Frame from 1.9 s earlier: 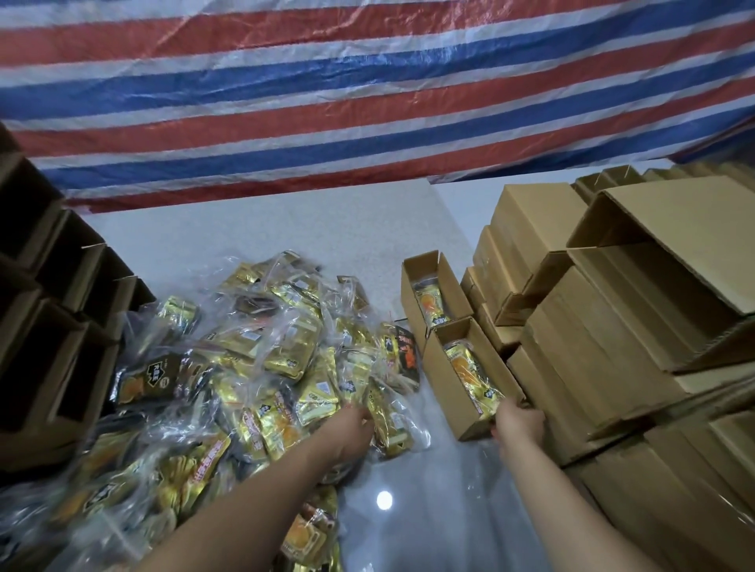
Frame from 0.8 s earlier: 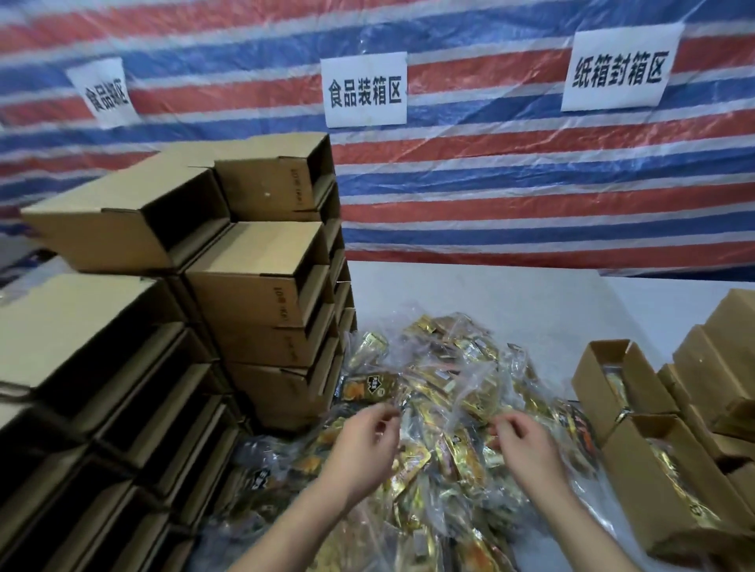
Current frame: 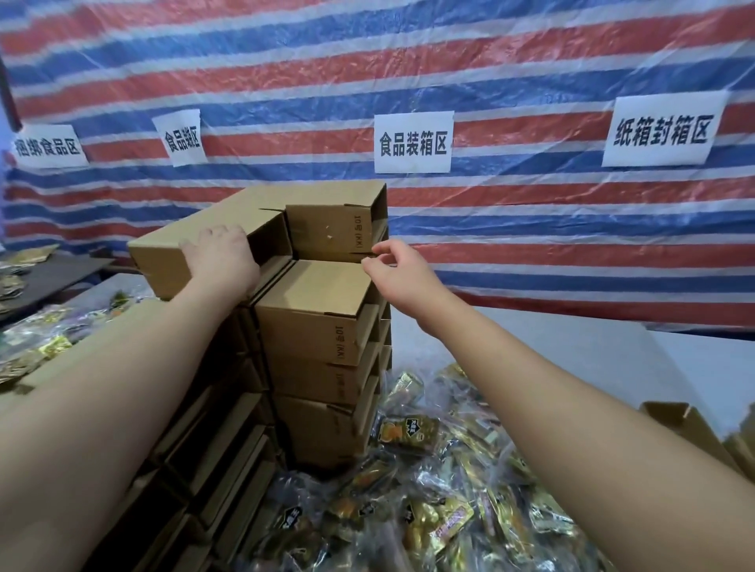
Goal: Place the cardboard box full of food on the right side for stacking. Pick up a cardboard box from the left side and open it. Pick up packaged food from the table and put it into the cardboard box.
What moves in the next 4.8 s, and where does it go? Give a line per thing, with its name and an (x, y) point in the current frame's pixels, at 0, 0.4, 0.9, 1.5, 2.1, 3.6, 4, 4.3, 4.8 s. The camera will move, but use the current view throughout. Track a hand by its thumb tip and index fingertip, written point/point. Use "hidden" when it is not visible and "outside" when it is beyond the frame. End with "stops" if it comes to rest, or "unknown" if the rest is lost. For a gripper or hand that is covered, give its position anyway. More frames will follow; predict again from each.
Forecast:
small open cardboard box: (206, 248) (260, 215) (505, 295) outside outside outside stops
clear bag of gold snack packets: hidden hidden hidden hidden outside outside (481, 491) (541, 497) (641, 565)
left hand: (244, 261)/(232, 240) (217, 187)/(231, 174) (421, 240)/(449, 228) (477, 540)/(482, 531) outside outside/(352, 569) (499, 544)/(474, 509) (565, 561)/(575, 516) outside
right hand: (364, 254)/(371, 241) (385, 207)/(391, 195) (530, 249)/(524, 257) outside outside outside (499, 523)/(496, 498) (508, 483)/(512, 485) (628, 526)/(581, 513)

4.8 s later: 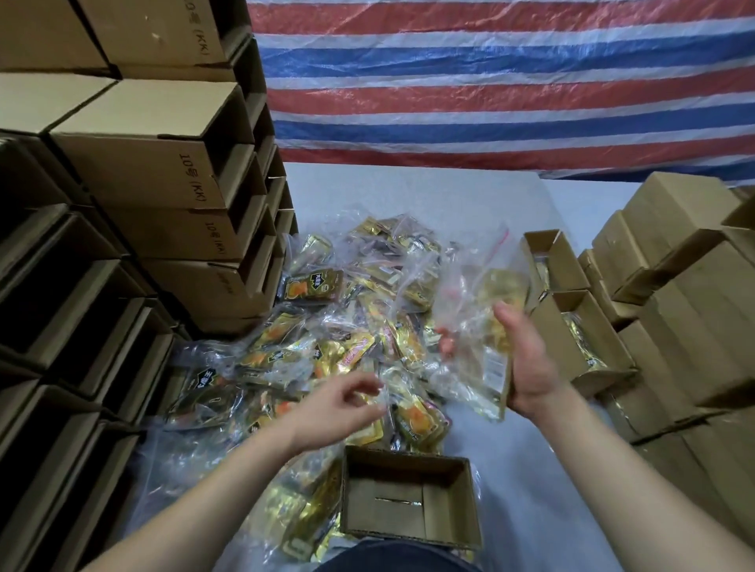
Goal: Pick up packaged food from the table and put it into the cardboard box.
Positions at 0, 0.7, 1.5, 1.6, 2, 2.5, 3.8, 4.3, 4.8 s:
small open cardboard box: (408, 498) (401, 490) (404, 492) (409, 490) (405, 489) (406, 492) (417, 471) stops
clear bag of gold snack packets: (486, 330) (374, 476) (383, 490) (382, 490) (378, 490) (389, 505) (411, 481) stops
clear bag of gold snack packets: (274, 360) (274, 360) (274, 360) (274, 360) (274, 360) (274, 360) (287, 355) (287, 299) (392, 259)
left hand: (386, 404)/(389, 383) (363, 437)/(372, 436) (364, 438)/(371, 444) (367, 437)/(373, 441) (367, 436)/(374, 445) (367, 441)/(374, 446) (287, 371)/(289, 348) (265, 273)/(290, 281) (372, 247)/(390, 253)
right hand: (481, 304)/(446, 305) (374, 503)/(367, 489) (408, 513)/(401, 490) (400, 510)/(400, 501) (384, 505)/(391, 508) (362, 483)/(354, 478) (420, 386)/(413, 391) (388, 350)/(393, 329) (373, 299)/(413, 217)

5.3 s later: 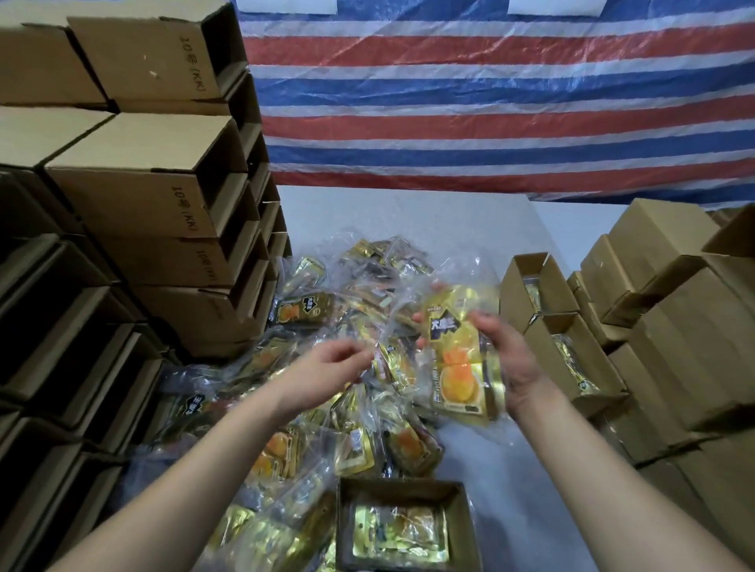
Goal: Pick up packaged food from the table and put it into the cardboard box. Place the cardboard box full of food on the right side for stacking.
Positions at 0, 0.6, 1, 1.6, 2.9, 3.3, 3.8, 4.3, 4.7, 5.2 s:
small open cardboard box: (406, 526) (406, 533) (397, 534) (401, 532) (412, 526) (462, 496) (627, 477) (642, 453) (667, 438) (654, 446)
clear bag of gold snack packets: (462, 351) (383, 519) (367, 531) (384, 526) (631, 451) stops
left hand: (372, 351)/(378, 360) (362, 476)/(364, 472) (357, 474)/(364, 485) (361, 475)/(364, 476) (372, 484)/(357, 476) (395, 441)/(394, 439) (565, 412)/(544, 408) (597, 453)/(573, 459) (628, 451)/(637, 476) (507, 415)/(501, 420)
right hand: (456, 321)/(429, 311) (381, 515)/(363, 484) (367, 559)/(353, 512) (361, 547)/(380, 550) (429, 482)/(432, 478) (470, 448)/(477, 458) (638, 471)/(637, 480) (659, 484)/(660, 483) (628, 462)/(646, 449) (602, 458)/(616, 447)

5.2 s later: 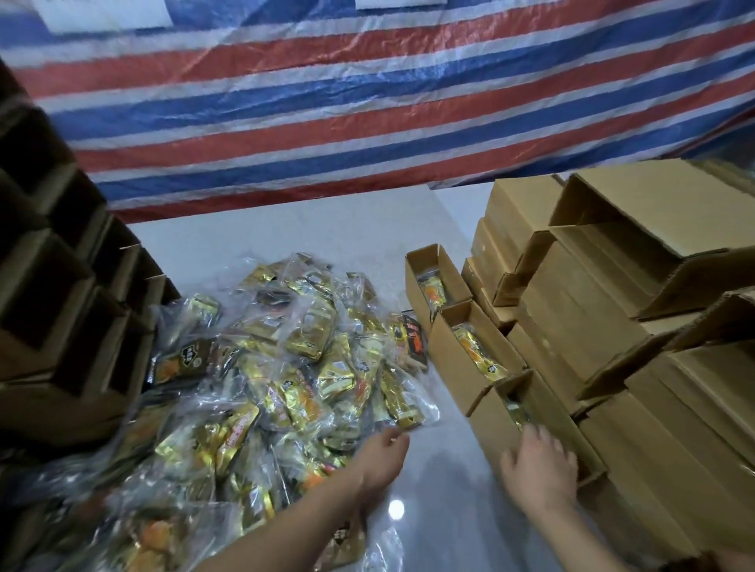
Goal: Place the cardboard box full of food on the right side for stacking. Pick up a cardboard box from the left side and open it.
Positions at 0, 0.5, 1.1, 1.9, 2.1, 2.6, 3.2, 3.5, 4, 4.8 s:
small open cardboard box: (533, 434) (462, 478) stops
small open cardboard box: outside outside outside outside outside outside (242, 508) outside outside outside
clear bag of gold snack packets: hidden hidden hidden hidden hidden hidden hidden (126, 528) (159, 511) (171, 524)
left hand: (406, 431)/(407, 434) (210, 441)/(219, 448) (160, 464)/(167, 439) outside outside outside (168, 450)/(197, 448) (196, 538)/(217, 529) (163, 495)/(187, 447) (172, 503)/(183, 511)
right hand: (506, 448)/(519, 431) (311, 423)/(308, 432) (255, 441)/(253, 442) outside/(16, 21) outside/(30, 19) outside (287, 438)/(292, 448) (294, 520)/(300, 521) (319, 516)/(321, 515) (299, 544)/(337, 538)

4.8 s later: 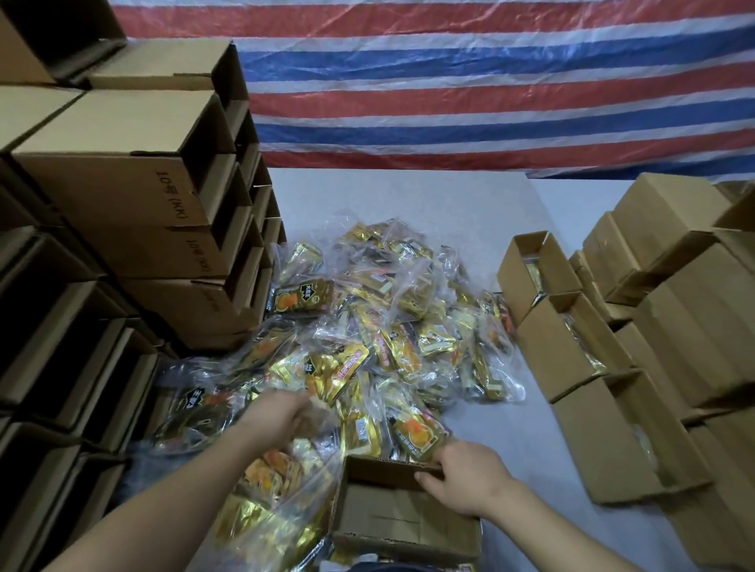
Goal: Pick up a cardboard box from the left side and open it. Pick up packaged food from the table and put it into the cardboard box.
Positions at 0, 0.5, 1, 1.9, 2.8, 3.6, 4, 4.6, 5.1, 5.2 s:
small open cardboard box: (407, 511) (407, 536) (407, 536) (405, 525) (409, 522) (416, 518) (414, 497) stops
clear bag of gold snack packets: (301, 427) (354, 316) (463, 353) (374, 519) (392, 528) (407, 507) stops
clear bag of gold snack packets: hidden hidden hidden (323, 335) (323, 335) (323, 335) (326, 326) (341, 275) (395, 267) (396, 264)
left hand: (297, 412)/(307, 420) (342, 272)/(342, 289) (457, 292)/(452, 311) (364, 466)/(371, 478) (364, 463)/(370, 478) (349, 402)/(350, 411) (348, 345)/(329, 301) (323, 239)/(338, 270) (361, 232)/(346, 201) (373, 238)/(356, 202)
right hand: (414, 468)/(442, 474) (415, 400)/(422, 349) (446, 338)/(412, 327) (373, 550)/(375, 497) (353, 508)/(353, 522) (397, 451)/(406, 471) (400, 449)/(418, 465) (379, 353)/(409, 297) (382, 288)/(424, 219) (371, 326)/(423, 220)

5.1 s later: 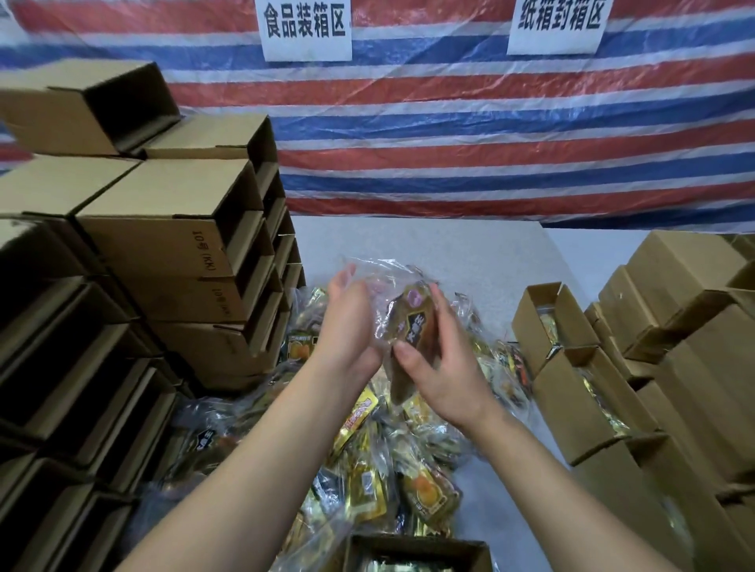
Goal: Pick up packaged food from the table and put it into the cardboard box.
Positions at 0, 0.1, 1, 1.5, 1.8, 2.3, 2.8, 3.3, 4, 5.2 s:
small open cardboard box: (418, 555) (418, 555) (418, 555) outside outside outside outside outside outside outside
clear bag of gold snack packets: (399, 324) (399, 322) (473, 441) outside outside outside outside stops
left hand: (369, 288)/(357, 259) (380, 294)/(367, 260) (391, 501)/(397, 467) (370, 529)/(375, 551) (371, 531)/(379, 545) (371, 532)/(381, 540) (376, 529)/(383, 548) (501, 484)/(505, 491) outside (674, 565)/outside
right hand: (385, 345)/(428, 277) (372, 383)/(427, 280) (459, 462)/(432, 402) outside/(375, 560) outside/(386, 554) outside (413, 547)/(413, 554) (537, 523)/(550, 536) outside outside/(740, 553)

